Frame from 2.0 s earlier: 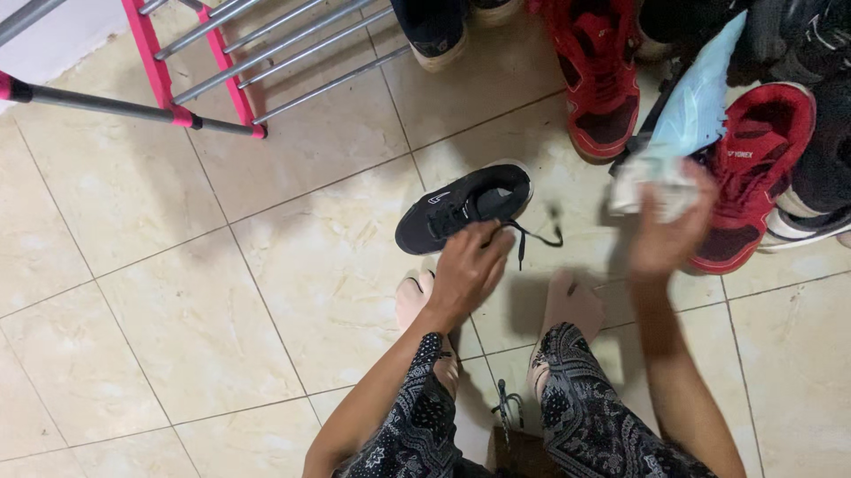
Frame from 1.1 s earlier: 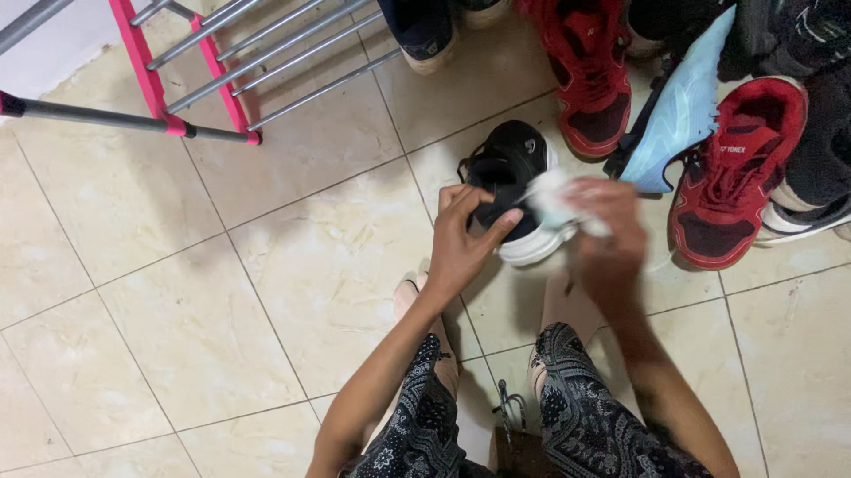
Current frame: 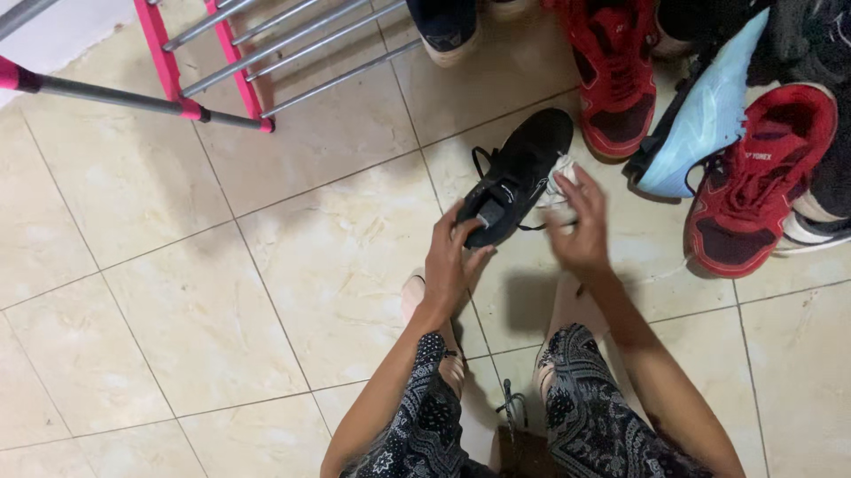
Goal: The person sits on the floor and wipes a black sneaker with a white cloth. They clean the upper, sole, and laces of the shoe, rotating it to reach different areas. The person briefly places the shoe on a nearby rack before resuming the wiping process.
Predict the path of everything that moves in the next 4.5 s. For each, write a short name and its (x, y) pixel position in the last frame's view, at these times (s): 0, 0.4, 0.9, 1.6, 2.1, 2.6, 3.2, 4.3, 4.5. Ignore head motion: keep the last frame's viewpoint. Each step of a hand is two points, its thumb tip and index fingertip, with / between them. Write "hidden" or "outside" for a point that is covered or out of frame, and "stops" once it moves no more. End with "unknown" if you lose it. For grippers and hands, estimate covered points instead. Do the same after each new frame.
white cloth: (560, 186) (554, 153) (540, 234) (565, 162) (600, 197) (520, 234) (557, 206) (570, 198) (511, 205)
black sneaker with white sole: (516, 178) (517, 173) (516, 169) (515, 172) (515, 167) (501, 163) (487, 157) (494, 146) (498, 138)
left hand: (491, 249)/(478, 227) (489, 241)/(478, 227) (490, 238)/(476, 223) (485, 237)/(474, 222) (491, 193)/(471, 167) (493, 151)/(498, 146) (576, 212)/(568, 160) (466, 184)/(447, 151) (472, 182)/(459, 152)
right hand: (562, 206)/(567, 176) (570, 181)/(558, 155) (550, 222)/(534, 210) (570, 174)/(563, 156) (624, 197)/(609, 177) (512, 242)/(521, 195) (552, 207)/(547, 184) (557, 205)/(575, 175) (497, 214)/(518, 160)

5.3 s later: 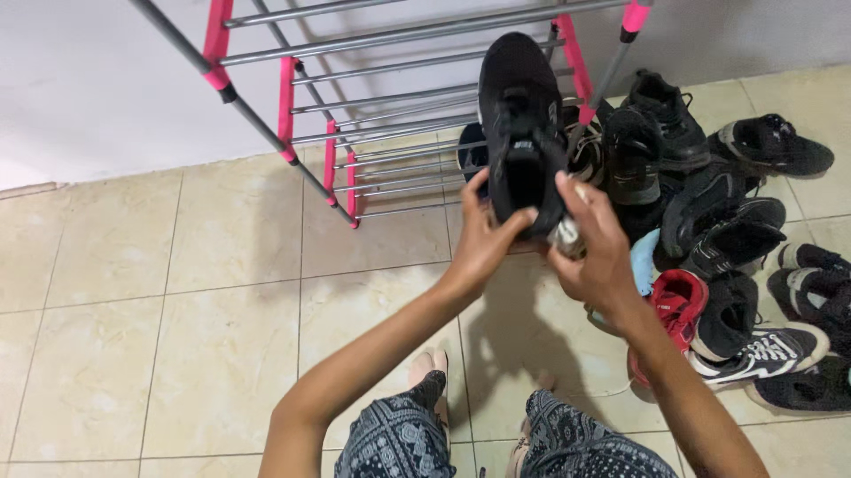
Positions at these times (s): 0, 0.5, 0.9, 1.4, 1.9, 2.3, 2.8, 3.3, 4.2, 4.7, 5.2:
white cloth: (568, 235) (581, 212) (577, 201) (581, 222) (630, 282) (809, 396) (827, 350) (642, 229) (671, 260) (766, 225) (693, 239)
black sneaker with white sole: (523, 133) (541, 136) (543, 133) (554, 152) (565, 100) stops
dark gray high-top shoe: (633, 153) (633, 153) (633, 153) (633, 153) (633, 153) (633, 153) (633, 153) (637, 169) (844, 191) stops
all-black athletic shoe: (698, 206) (698, 206) (698, 206) (698, 206) (698, 206) (698, 206) (698, 206) (698, 206) (720, 205) (746, 207) (678, 256)
left hand: (531, 213)/(487, 172) (558, 172)/(522, 156) (559, 160)/(540, 152) (563, 164)/(555, 164) (567, 308)/(559, 278) (561, 376)/(568, 361) (548, 361)/(550, 346) (578, 286)/(583, 252) (560, 301)/(566, 264) (579, 314)/(578, 278) (580, 299)/(586, 256)
right hand: (545, 244)/(563, 178) (561, 222)/(573, 166) (563, 213)/(575, 160) (565, 224)/(593, 170) (616, 293)/(629, 258) (786, 390)/(815, 371) (801, 343)/(830, 325) (640, 236)/(651, 196) (668, 266)/(685, 231) (747, 240)/(758, 217) (666, 231)/(680, 230)

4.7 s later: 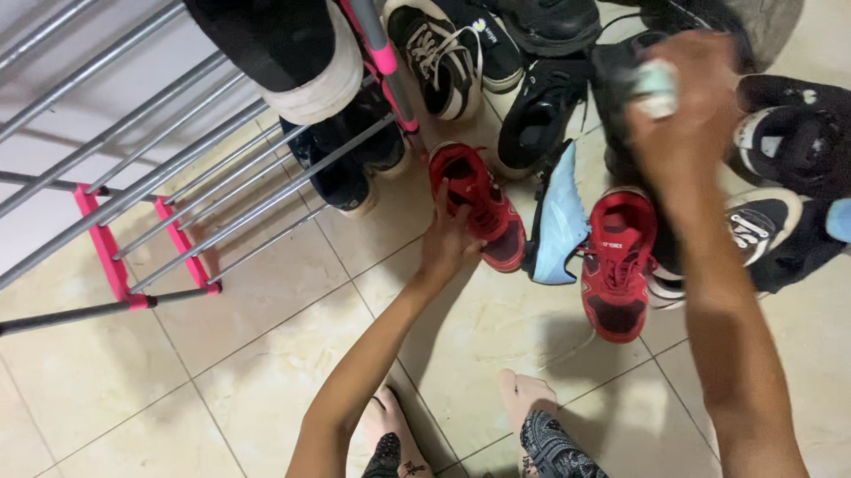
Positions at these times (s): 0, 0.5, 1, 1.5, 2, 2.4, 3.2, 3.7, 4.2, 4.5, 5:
white cloth: (654, 89) (578, 123) (568, 259) (470, 372) (498, 288) (459, 290) (450, 312) (590, 214) (492, 243) (419, 292) (561, 195)
black sneaker with white sole: (541, 113) (536, 109) (561, 155) (448, 287) (425, 296) (423, 295) (414, 303) (420, 305) (427, 304) (427, 311) (424, 301)
all-black athletic shoe: (620, 86) (564, 169) stops
left hand: (483, 245)/(470, 207) (481, 226)/(471, 179) (468, 218)/(453, 182) (448, 335)/(430, 308) (429, 342)/(411, 323) (442, 337)/(431, 320) (439, 321)/(437, 313) (447, 318)/(442, 314) (415, 301)/(405, 293) (414, 304)/(409, 295) (416, 300)/(412, 299)
right hand: (636, 115)/(643, 82) (544, 125)/(562, 114) (525, 248)/(560, 226) (451, 378)/(454, 352) (481, 280)/(503, 260) (469, 300)/(455, 283) (457, 325)/(449, 305) (610, 223)/(601, 212) (492, 242)/(491, 222) (433, 306)/(414, 284) (576, 201)/(566, 196)

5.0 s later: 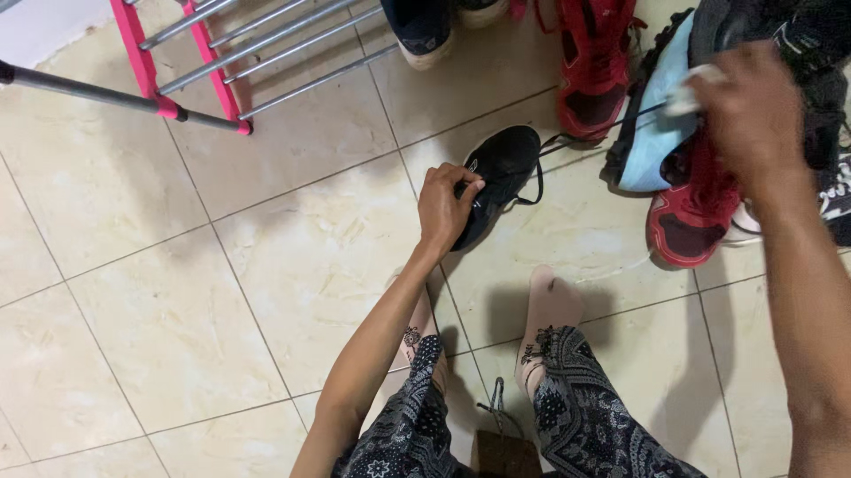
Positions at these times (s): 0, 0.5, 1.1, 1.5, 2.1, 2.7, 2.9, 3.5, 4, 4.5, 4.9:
white cloth: (691, 90) (542, 179) (636, 157) (622, 165) (514, 213) (571, 173) (523, 210) (542, 172) (556, 193) (546, 167) (567, 171)
black sneaker with white sole: (492, 185) (484, 196) (515, 169) (516, 184) (532, 208) (528, 215) (516, 216) (497, 209) (488, 190) (484, 193) (509, 207)
left hand: (481, 183)/(475, 181) (496, 161)/(477, 156) (504, 190)/(471, 147) (488, 222)/(450, 174) (478, 269)/(495, 217) (477, 274)/(486, 224) (492, 269)/(481, 216) (492, 227)/(451, 191) (469, 193)/(431, 178) (466, 213)/(421, 200) (494, 246)/(463, 199)
right hand: (708, 101)/(697, 93) (579, 161)/(560, 156) (625, 172)/(649, 145) (628, 184)/(632, 154) (558, 211)/(531, 196) (586, 194)/(564, 171) (572, 218)/(547, 193) (559, 200)/(544, 178) (544, 199)/(550, 183) (539, 188)/(532, 167) (567, 193)/(558, 168)

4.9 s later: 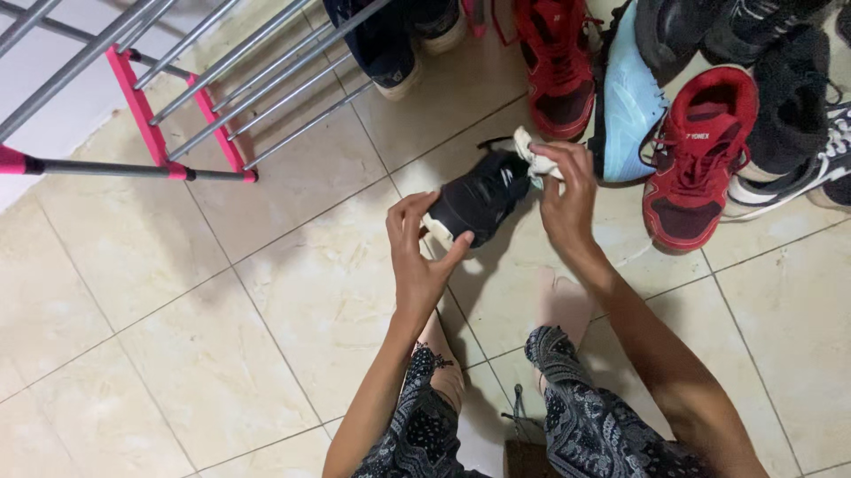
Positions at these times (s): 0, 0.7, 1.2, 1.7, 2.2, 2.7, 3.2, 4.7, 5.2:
white cloth: (537, 157) (485, 180) (499, 203) (531, 194) (495, 190) (526, 184) (523, 167) (527, 178) (539, 157)
black sneaker with white sole: (479, 197) (472, 210) (458, 225) (457, 209) (461, 207) (475, 209) (475, 194) (453, 202) (498, 179)
left hand: (470, 236)/(435, 195) (443, 235)/(439, 190) (451, 227)/(414, 198) (457, 232)/(436, 209) (477, 233)/(421, 190) (469, 245)/(440, 187) (452, 259)/(448, 209) (506, 219)/(495, 151) (537, 236)/(466, 146)
right hand: (542, 178)/(527, 155) (508, 192)/(477, 186) (513, 205)/(494, 201) (538, 202)/(524, 190) (493, 191)/(480, 176) (523, 187)/(526, 172) (524, 185)/(512, 174) (533, 181)/(522, 162) (529, 175)/(528, 152)

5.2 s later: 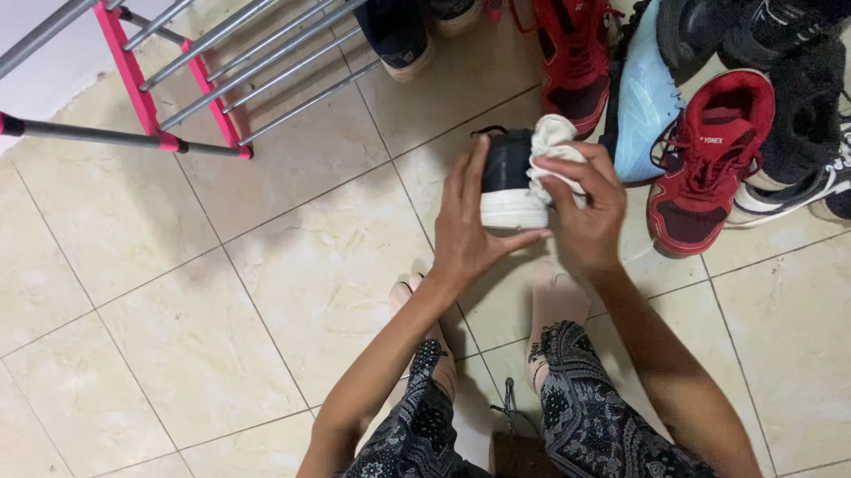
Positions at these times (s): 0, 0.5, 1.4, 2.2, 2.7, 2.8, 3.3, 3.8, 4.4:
white cloth: (556, 159) (485, 178) (517, 190) (535, 224) (536, 206) (559, 185) (563, 191) (517, 165) (554, 170)
black sneaker with white sole: (512, 179) (460, 198) (466, 205) (469, 208) (481, 203) (484, 201) (487, 202) (454, 196) (477, 182)
left hand: (547, 240)/(482, 143) (487, 243)/(417, 162) (466, 254)/(434, 172) (448, 245)/(463, 184) (459, 242)/(470, 181) (461, 240)/(464, 175) (487, 236)/(462, 174) (447, 198)/(397, 185) (434, 196)/(409, 154)
right hand: (544, 177)/(545, 153) (490, 184)/(489, 165) (514, 186)/(507, 175) (519, 208)/(529, 200) (524, 185)/(529, 183) (539, 172)/(545, 165) (562, 176)/(558, 169) (510, 162)/(512, 155) (563, 162)/(563, 153)

